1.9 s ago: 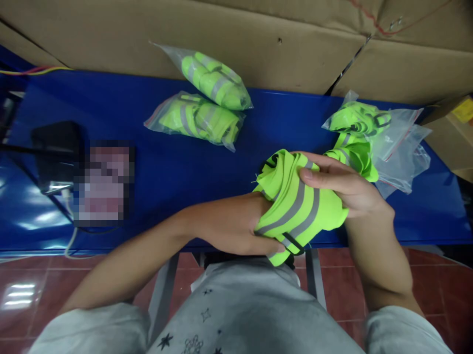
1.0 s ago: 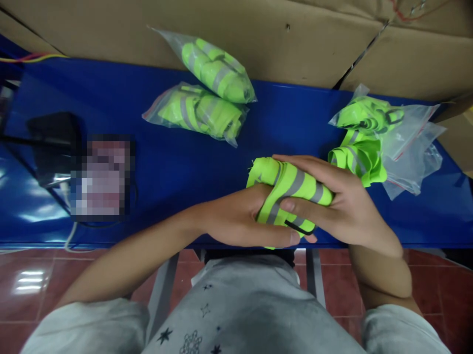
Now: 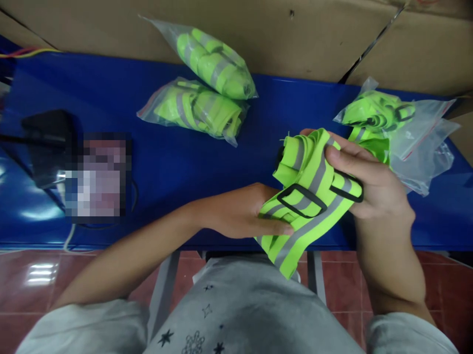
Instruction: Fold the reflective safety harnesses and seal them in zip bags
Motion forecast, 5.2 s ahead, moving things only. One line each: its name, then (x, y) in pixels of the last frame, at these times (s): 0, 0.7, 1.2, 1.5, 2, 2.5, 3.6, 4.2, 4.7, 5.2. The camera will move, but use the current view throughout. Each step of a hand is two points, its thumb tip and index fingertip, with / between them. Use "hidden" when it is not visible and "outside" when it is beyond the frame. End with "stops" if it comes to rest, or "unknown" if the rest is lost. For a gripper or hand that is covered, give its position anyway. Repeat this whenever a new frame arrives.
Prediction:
neon green reflective safety harness: (307, 195) (295, 195) (284, 196) (278, 198) (312, 163) (313, 167) (304, 168) (301, 159) (293, 192) (293, 198)
left hand: (297, 238)/(289, 230) (306, 231)/(297, 219) (297, 218)/(286, 215) (295, 207)/(290, 205) (309, 200)/(308, 183) (289, 206)/(296, 187) (292, 197)/(274, 161) (294, 197)/(276, 140) (272, 215)/(316, 198) (285, 203)/(305, 196)
right hand: (318, 147)/(304, 134) (305, 149)/(292, 138) (298, 156)/(287, 149) (272, 191)/(268, 170) (314, 141)/(317, 140) (325, 138)/(321, 140) (301, 157)/(304, 154) (308, 144)/(295, 154) (281, 166)/(266, 170) (293, 150)/(277, 172)

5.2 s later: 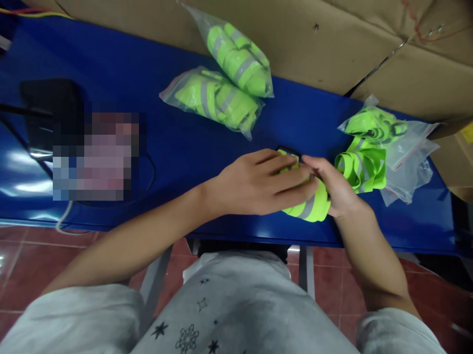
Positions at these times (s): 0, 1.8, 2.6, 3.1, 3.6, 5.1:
neon green reflective safety harness: (305, 192) (302, 174) (281, 139) (291, 146) (283, 143) (284, 155)
left hand: (298, 195)/(316, 190) (310, 142)/(311, 155) (284, 124)/(283, 124) (297, 137)/(296, 135) (279, 134)/(288, 127) (301, 182)/(298, 160)

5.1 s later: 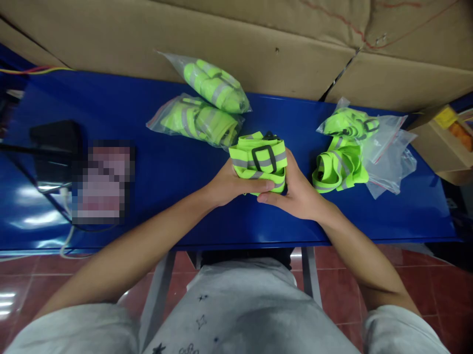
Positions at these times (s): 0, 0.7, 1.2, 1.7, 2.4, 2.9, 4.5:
neon green reflective safety harness: (259, 163) (283, 194) (286, 201) (288, 212) (275, 183) (267, 164) (283, 181)
clear zip bag with red seal: (390, 159) (415, 168) (290, 136) (282, 137) (304, 91) (334, 139) (338, 148)
left hand: (276, 186)/(273, 165) (291, 223)/(292, 186) (291, 232)/(299, 199) (291, 239)/(301, 216) (293, 203)/(294, 175) (283, 184)/(271, 141) (285, 197)/(286, 171)
right hand: (255, 200)/(266, 140) (413, 187)/(411, 185) (301, 175)/(288, 168) (292, 174)/(280, 163) (297, 181)/(284, 169) (293, 182)/(284, 176) unknown

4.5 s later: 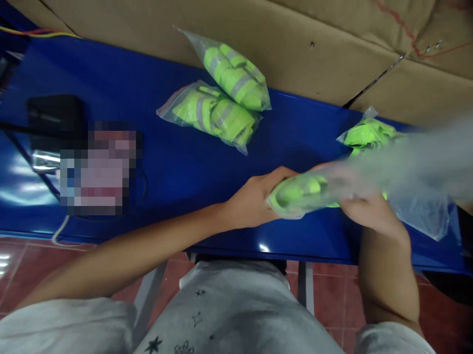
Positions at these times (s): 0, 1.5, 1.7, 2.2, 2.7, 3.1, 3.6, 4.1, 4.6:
neon green reflective safety harness: (299, 194) (293, 163) (299, 161) (279, 158) (278, 158) (274, 159) (270, 150) (274, 143) (266, 142)
clear zip bag with red seal: (377, 172) (262, 84) (273, 90) (243, 104) (248, 108) (255, 100) (235, 89) (257, 104) (252, 119)
left hand: (300, 212)/(304, 183) (283, 170)/(306, 159) (281, 145)/(306, 156) (286, 155)/(294, 131) (298, 171)/(293, 158) (288, 169)/(293, 160) (286, 165)/(280, 152) (297, 187)/(290, 167) (287, 170)/(283, 160)

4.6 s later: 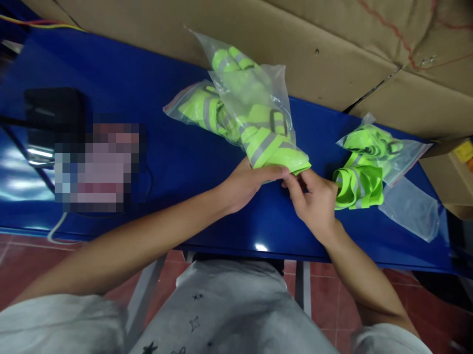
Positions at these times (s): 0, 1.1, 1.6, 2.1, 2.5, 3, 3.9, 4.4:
neon green reflective safety harness: (271, 144) (275, 147) (291, 152) (296, 178) (286, 185) (279, 196) (263, 208) (262, 203)
clear zip bag with red seal: (259, 120) (267, 140) (283, 153) (286, 183) (281, 183) (279, 188) (260, 202) (258, 197)
left hand: (292, 171)/(287, 161) (290, 163)/(298, 167) (302, 210)/(298, 198) (316, 207)/(323, 159) (314, 185)/(316, 159) (313, 189)/(312, 168) (290, 155)/(286, 174) (282, 164)/(283, 170)
right hand: (286, 175)/(289, 185) (295, 170)/(292, 180) (332, 154)/(323, 182) (341, 197)/(320, 185) (308, 212)/(319, 197) unknown

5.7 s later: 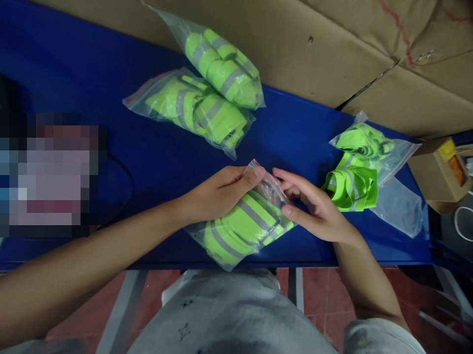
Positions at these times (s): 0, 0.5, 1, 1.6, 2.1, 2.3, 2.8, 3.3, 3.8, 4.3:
neon green reflective safety harness: (242, 224) (239, 231) (234, 230) (227, 219) (225, 219) (226, 216) (238, 209) (239, 211) (239, 212) (242, 219)
clear zip bag with red seal: (241, 216) (241, 223) (238, 222) (231, 211) (228, 211) (230, 208) (238, 201) (240, 201) (240, 202) (242, 209)
left hand: (274, 169)/(276, 194) (277, 197)/(275, 205) (273, 193)/(272, 206) (267, 180)/(265, 197) (264, 174)/(262, 194) (264, 172)/(263, 189) (266, 163)/(272, 181) (267, 164)/(268, 182) (269, 163)/(269, 182) (273, 171)/(272, 192)
right hand: (282, 212)/(272, 179) (280, 211)/(279, 203) (282, 219)/(279, 200) (288, 217)/(286, 209) (289, 224)/(293, 218) (289, 213)/(287, 200) (286, 202)/(292, 204) (289, 205)/(291, 206) (287, 205)/(295, 206) (283, 206)/(285, 206)

